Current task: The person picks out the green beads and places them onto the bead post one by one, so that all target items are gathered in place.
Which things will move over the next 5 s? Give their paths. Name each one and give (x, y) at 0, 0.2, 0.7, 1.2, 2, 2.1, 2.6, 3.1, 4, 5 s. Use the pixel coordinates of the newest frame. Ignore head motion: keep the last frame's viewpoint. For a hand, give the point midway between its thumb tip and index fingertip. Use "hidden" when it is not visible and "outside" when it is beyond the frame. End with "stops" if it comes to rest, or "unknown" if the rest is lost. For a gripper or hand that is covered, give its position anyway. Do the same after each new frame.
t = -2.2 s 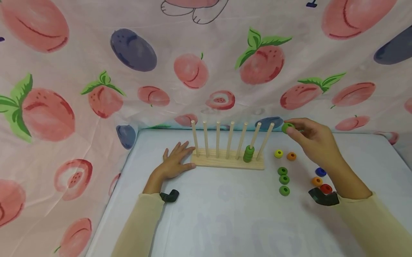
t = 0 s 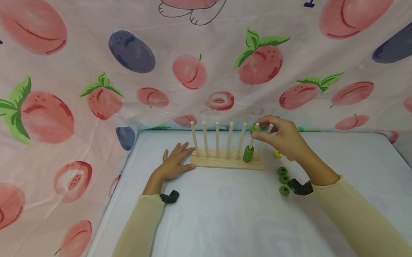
green wooden bead: (256, 129) (256, 129) (251, 146) stops
green wooden bead: (282, 171) (282, 171) (282, 171) (282, 171) (282, 171) (282, 171) (282, 170) (288, 173) (287, 167) (283, 135)
right hand: (254, 131) (254, 131) (256, 130) (270, 140) (282, 169) (282, 171) (280, 174) (284, 175) (283, 168) (281, 135)

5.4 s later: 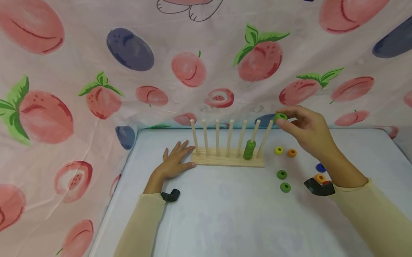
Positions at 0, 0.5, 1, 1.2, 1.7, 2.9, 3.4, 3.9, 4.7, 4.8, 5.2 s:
green wooden bead: (281, 118) (263, 116) (258, 120) (257, 124) (252, 140) stops
green wooden bead: (281, 174) (281, 174) (281, 174) (281, 174) (281, 174) (281, 174) (281, 174) (282, 174) (282, 172) (281, 170) (282, 157)
right hand: (278, 118) (262, 117) (256, 121) (255, 124) (254, 125) (279, 156) (281, 169) (282, 174) (282, 171) (282, 170) (282, 158)

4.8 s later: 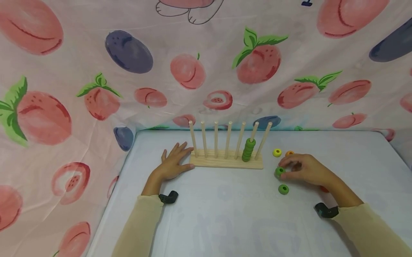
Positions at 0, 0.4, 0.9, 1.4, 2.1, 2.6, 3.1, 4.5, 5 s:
green wooden bead: (279, 172) (280, 159) (280, 142) (282, 121) (259, 120) (255, 128) (255, 128) (251, 138) (251, 138)
right hand: (281, 171) (280, 160) (281, 143) (282, 121) (260, 122) (256, 128) (255, 129) (281, 158) (281, 176)

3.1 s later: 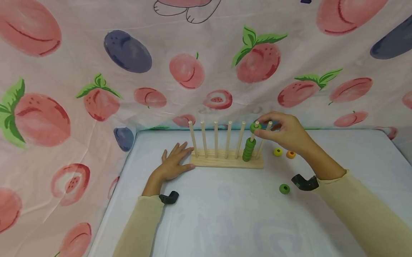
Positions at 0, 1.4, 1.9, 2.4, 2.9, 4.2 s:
green wooden bead: (256, 128) (252, 137) stops
green wooden bead: (284, 188) (284, 188) (284, 188) (284, 188) (283, 188) (280, 149)
right hand: (256, 128) (282, 157) (282, 175) (283, 184) (283, 187) (279, 150)

